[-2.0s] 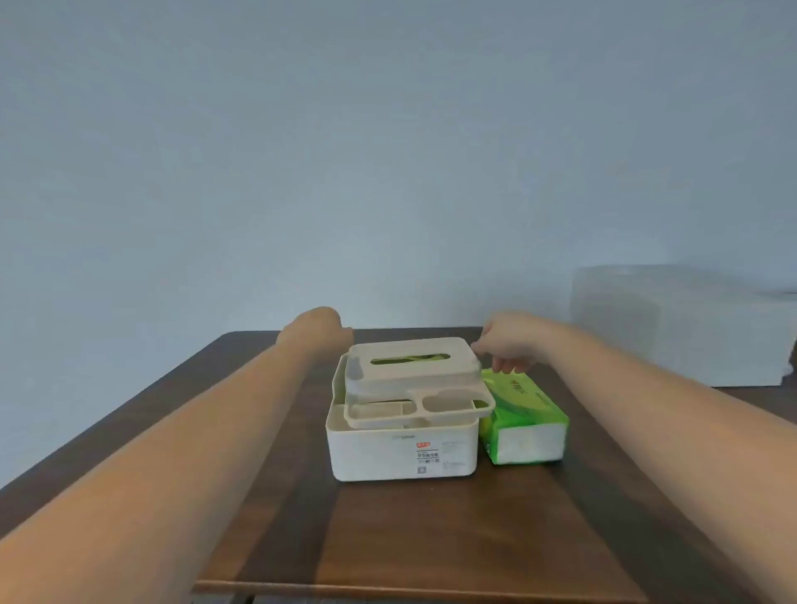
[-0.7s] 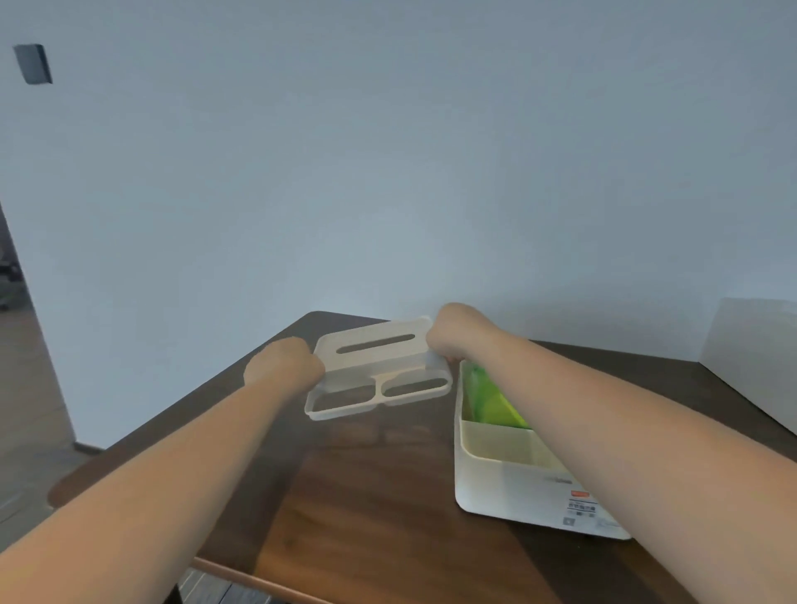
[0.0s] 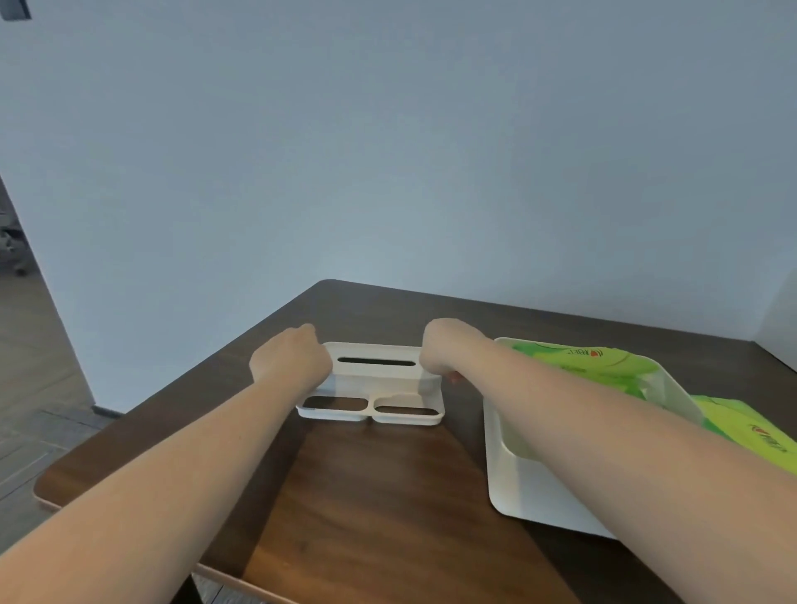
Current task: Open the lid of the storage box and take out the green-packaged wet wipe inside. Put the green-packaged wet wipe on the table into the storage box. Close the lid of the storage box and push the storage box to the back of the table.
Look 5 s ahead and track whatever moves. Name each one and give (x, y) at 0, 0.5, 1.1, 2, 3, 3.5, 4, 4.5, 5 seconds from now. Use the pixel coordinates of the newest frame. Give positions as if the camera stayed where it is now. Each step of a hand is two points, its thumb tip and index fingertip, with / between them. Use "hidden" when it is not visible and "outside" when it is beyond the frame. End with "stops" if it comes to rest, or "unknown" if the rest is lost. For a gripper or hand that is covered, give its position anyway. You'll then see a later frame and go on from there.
white slotted box lid: (371, 382) (393, 384) (393, 384) (393, 384) (393, 384) (373, 382) (367, 384) (370, 336) (599, 368)
green wet wipe pack: (583, 370) (583, 370) (599, 391) (558, 307) (589, 353) stops
green wet wipe pack: (747, 431) (747, 431) (759, 484) (733, 333) (632, 404) (665, 405) stops
left hand: (310, 343)/(309, 350) (487, 317)/(475, 317) (553, 379)/(536, 365) (480, 292)/(481, 296) (431, 331)/(419, 318) (337, 344)/(320, 335) (329, 358)/(318, 347) (325, 316)/(318, 327) (458, 327)/(462, 331)
right hand: (442, 356)/(446, 370) (556, 291)/(544, 287) (680, 416)/(705, 385) (685, 317)/(703, 252) (556, 406)/(512, 353) (423, 334)/(425, 325) (406, 384)/(423, 375) (423, 310)/(425, 313) (643, 340)/(667, 337)

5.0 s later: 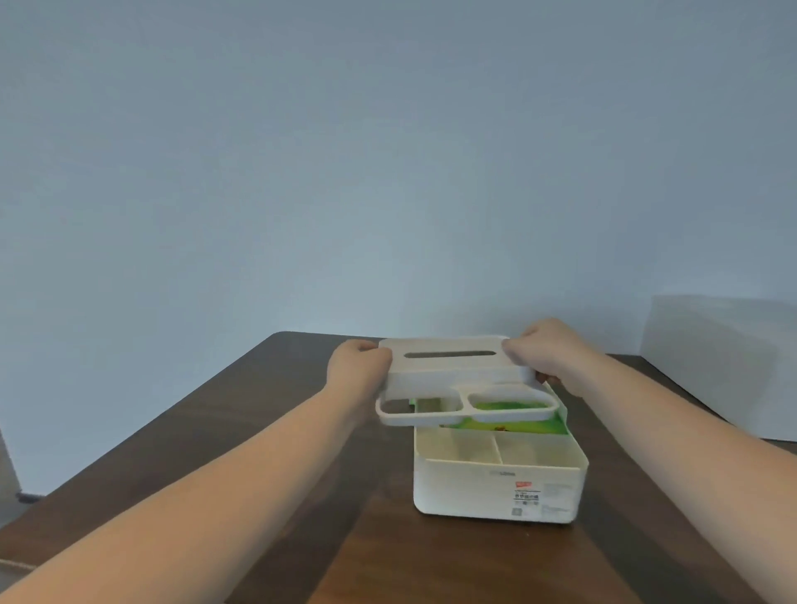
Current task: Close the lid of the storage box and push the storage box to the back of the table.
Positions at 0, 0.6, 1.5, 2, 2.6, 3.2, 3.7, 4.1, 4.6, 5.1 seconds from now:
white slotted box lid: (458, 377) (501, 407) (499, 409) (502, 412) (505, 417) (514, 422) (580, 405) (656, 363) (651, 326) (639, 329)
white storage box: (498, 467) (498, 467) (498, 467) (487, 470) (487, 469) (487, 473) (541, 462) (628, 418) (634, 372) (626, 373)
green wet wipe pack: (508, 417) (508, 417) (508, 417) (508, 417) (508, 417) (508, 417) (577, 389) (652, 348) (648, 316) (634, 320)
left hand: (381, 361)/(383, 364) (415, 395)/(425, 387) (420, 389)/(444, 383) (418, 383)/(421, 398) (425, 391)/(423, 409) (413, 434)/(412, 460) (466, 416)/(465, 440) (563, 379)/(566, 398) (580, 344)/(588, 353) (581, 335)/(578, 360)
right hand: (519, 358)/(529, 354) (547, 382)/(549, 391) (548, 381)/(532, 370) (547, 381)/(544, 390) (546, 384)/(551, 375) (586, 467)/(578, 488) (656, 460)/(639, 460) (720, 404)/(722, 406) (691, 375)/(690, 367) (692, 374)/(689, 371)

